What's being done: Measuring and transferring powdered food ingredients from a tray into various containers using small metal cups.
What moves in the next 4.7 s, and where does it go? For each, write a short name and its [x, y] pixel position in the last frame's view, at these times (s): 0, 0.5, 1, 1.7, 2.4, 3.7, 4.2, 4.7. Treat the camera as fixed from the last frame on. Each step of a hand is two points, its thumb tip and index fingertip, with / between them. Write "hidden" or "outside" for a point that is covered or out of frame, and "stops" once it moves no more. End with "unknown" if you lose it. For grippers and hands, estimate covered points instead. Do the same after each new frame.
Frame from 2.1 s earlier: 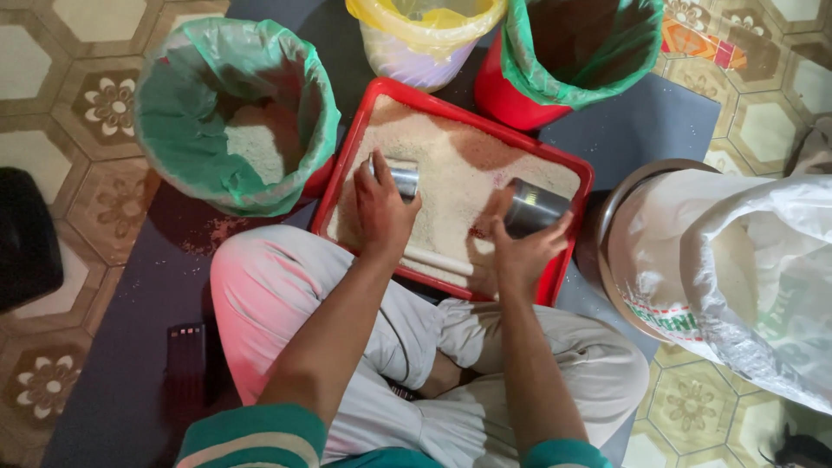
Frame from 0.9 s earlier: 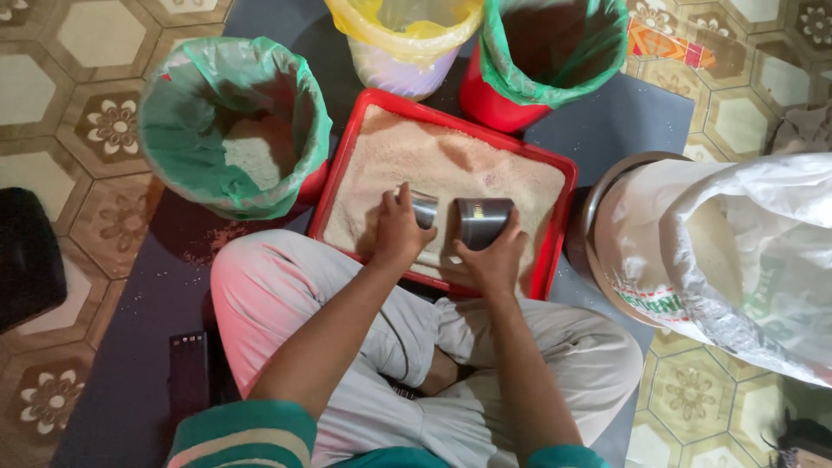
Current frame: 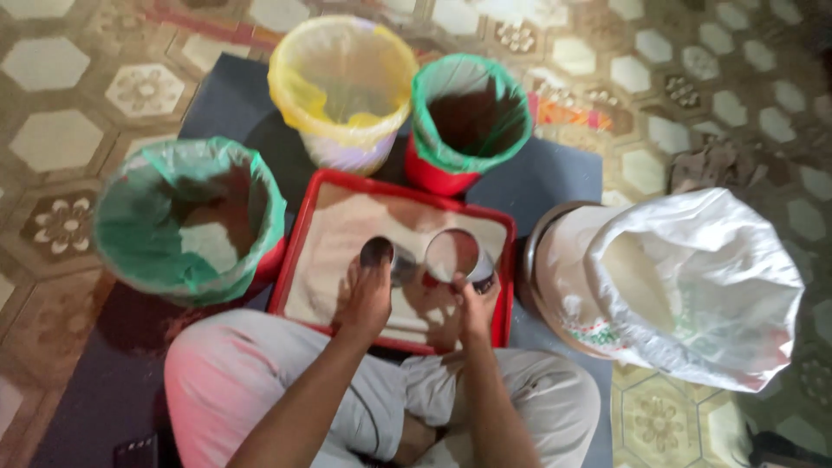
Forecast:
small steel cup: [387, 261] [414, 284] [404, 284] stops
short white pipe: [406, 335] [406, 335] [406, 335] [406, 335] [398, 330] [386, 322] [386, 312] [358, 292]
left hand: [392, 281]/[385, 255] [409, 309]/[412, 313] [388, 328]/[398, 293] [375, 318]/[398, 286] [364, 331]/[366, 314] [366, 325]/[375, 303] [373, 310]/[367, 296] [380, 293]/[360, 311]
right hand: [454, 272]/[481, 266] [447, 286]/[503, 268] [442, 290]/[509, 271] [426, 295]/[500, 271] [421, 299]/[499, 271] stops

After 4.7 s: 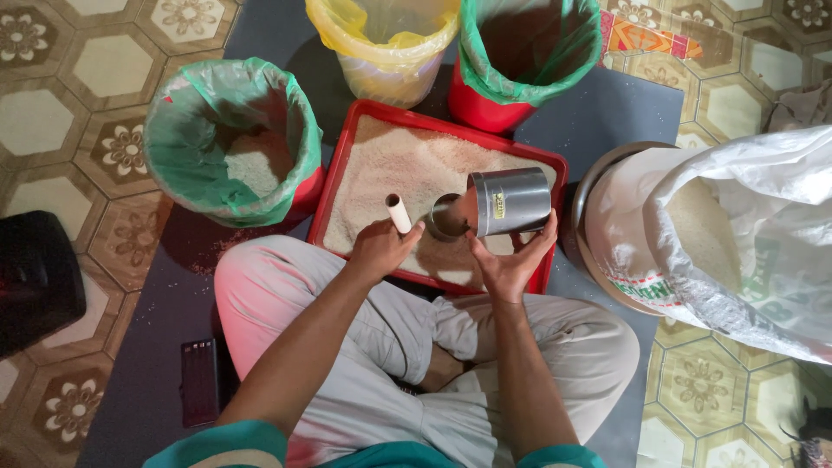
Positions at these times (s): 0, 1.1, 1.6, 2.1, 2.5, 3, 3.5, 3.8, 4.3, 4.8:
large steel mug with sticker: [508, 202] [502, 201] [500, 201] [500, 201] [496, 201] [541, 199] [536, 200] [529, 216] [517, 221] [516, 222]
short white pipe: [400, 218] [410, 244] [409, 244] [409, 243] [408, 241] [428, 220] [423, 205] [432, 206] [442, 214] [451, 236]
left hand: [423, 226]/[402, 243] [426, 241]/[420, 230] [427, 245]/[420, 230] [426, 246]/[421, 231] [425, 245]/[418, 235] [415, 239]/[404, 229] [416, 228]/[410, 209] [421, 232]/[417, 209] [424, 238]/[425, 216] [425, 249]/[435, 234]
right hand: [463, 233]/[553, 211] [458, 236]/[544, 210] [459, 236]/[545, 211] [462, 235]/[545, 212] [461, 236]/[542, 209] [491, 225]/[581, 220] [497, 221]/[579, 217] [493, 230]/[567, 221] [485, 240]/[553, 222] [489, 242]/[552, 222]

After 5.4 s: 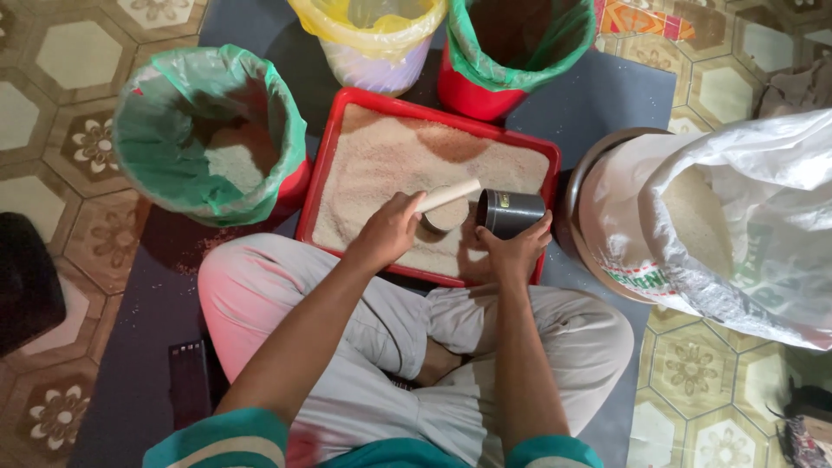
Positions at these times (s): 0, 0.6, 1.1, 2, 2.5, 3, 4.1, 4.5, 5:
short white pipe: [443, 196] [440, 225] [441, 206] [436, 199] [441, 207] [437, 253] [442, 236] [442, 230] [435, 256]
left hand: [416, 217]/[425, 191] [412, 225]/[422, 214] [414, 223]/[420, 203] [413, 224]/[414, 203] [414, 217]/[417, 202] [418, 254]/[419, 239] [419, 241]/[417, 228] [420, 238]/[416, 225] [420, 260]/[412, 234]

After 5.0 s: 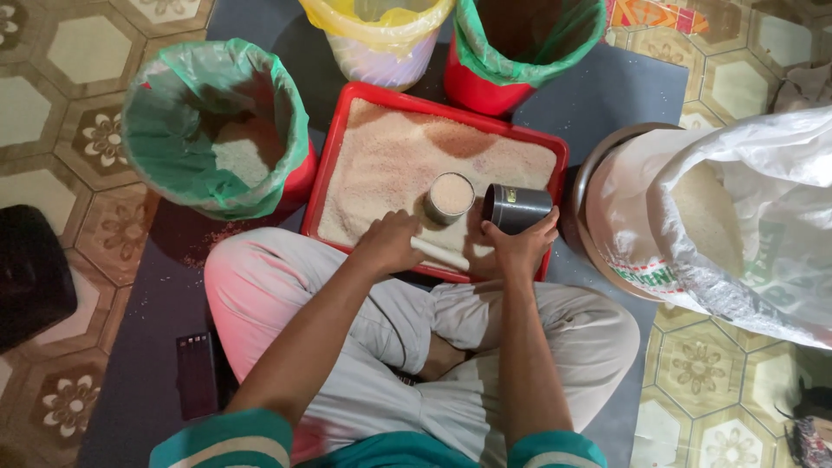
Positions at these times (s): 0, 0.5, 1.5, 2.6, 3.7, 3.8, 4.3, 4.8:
small steel cup: [450, 198] [452, 191] [226, 107] [361, 136] [438, 206] [444, 208] [415, 162] [395, 115]
large steel mug with sticker: [519, 208] [514, 206] [511, 205] [519, 208] [489, 214] [494, 212] [537, 185] [537, 186]
left hand: [423, 257]/[415, 231] [462, 214]/[444, 163] [185, 93]/[205, 82] [339, 119]/[323, 96] [462, 215]/[411, 188] [471, 207]/[423, 196] [441, 164]/[392, 149] [417, 130]/[371, 93]
right hand: [485, 227]/[556, 208] [481, 227]/[553, 207] [481, 225]/[546, 204] [484, 227]/[552, 203] [457, 237]/[521, 211] [468, 233]/[525, 210] [503, 202]/[573, 191] [503, 203]/[569, 191]

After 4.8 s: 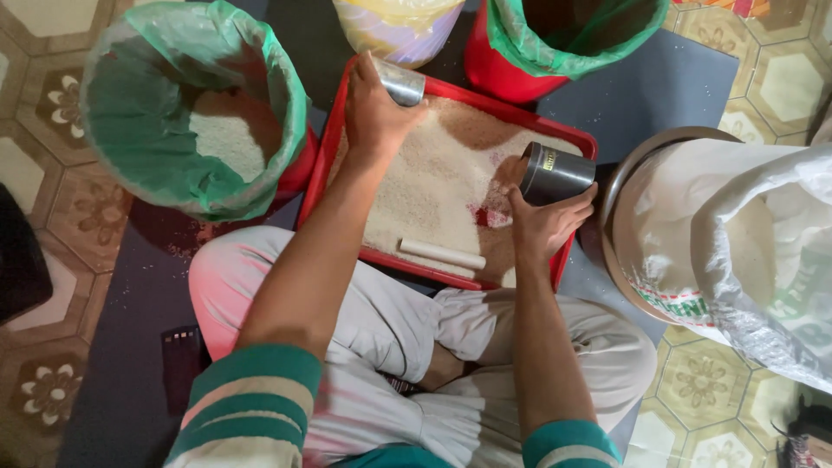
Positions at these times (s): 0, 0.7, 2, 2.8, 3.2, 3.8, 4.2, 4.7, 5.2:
small steel cup: [397, 83] [476, 164] [448, 170] [451, 167] [451, 181] [456, 193] stops
large steel mug with sticker: [556, 175] [527, 184] [493, 185] [512, 177] [533, 175] [528, 173] [518, 174] stops
short white pipe: [442, 254] [442, 254] [442, 254] [442, 254] [442, 254] [442, 254] [454, 259] [453, 280] [444, 263]
left hand: [422, 99]/[367, 50] [501, 162]/[448, 147] [486, 168]/[419, 153] [471, 199]/[461, 169] [454, 206]/[457, 198] [422, 248]/[434, 227] [414, 236]/[424, 231] [432, 219]/[441, 233] [418, 234]/[436, 217]
right hand: [515, 191]/[593, 185] [501, 203]/[547, 196] [503, 192]/[499, 196] [514, 188]/[519, 195] [506, 197]/[573, 195] [481, 201]/[577, 189] [467, 205]/[568, 188] stops

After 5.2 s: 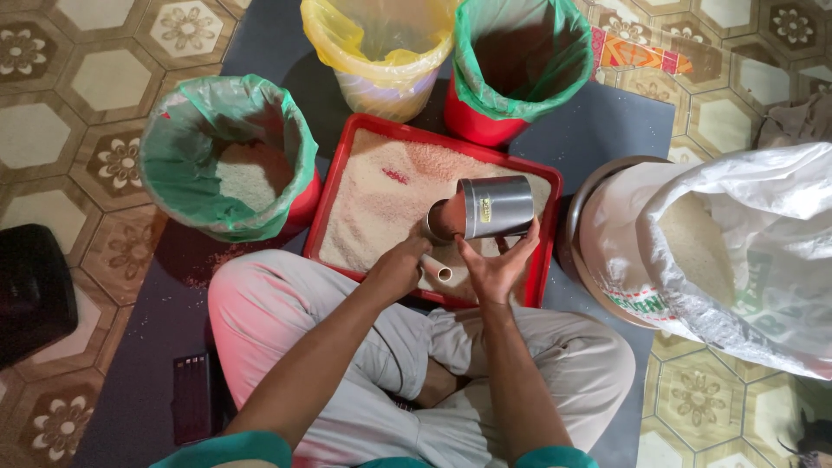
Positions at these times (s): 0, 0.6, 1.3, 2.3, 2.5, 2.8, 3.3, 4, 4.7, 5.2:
large steel mug with sticker: [494, 207] [496, 206] [504, 206] [511, 206] [494, 205] [486, 205] [505, 205] [533, 194] [513, 233] [506, 230]
short white pipe: [433, 266] [433, 270] [432, 269] [432, 267] [433, 268] [434, 270] [433, 266] [455, 248] [452, 237] [453, 229]
left hand: [415, 265]/[430, 249] [413, 267]/[429, 253] [414, 267]/[428, 252] [414, 266]/[426, 252] [415, 266]/[426, 250] [412, 266]/[423, 252] [421, 263]/[433, 248] [436, 265]/[444, 238] [434, 255]/[437, 235] [440, 245]/[421, 245]
right hand: [452, 235]/[536, 215] [451, 236]/[536, 216] [457, 234]/[543, 219] [469, 234]/[550, 218] [457, 242]/[537, 215] [451, 243]/[530, 213] [469, 239]/[547, 216] [504, 231]/[579, 170] [494, 264]/[541, 212] [489, 260]/[532, 203]

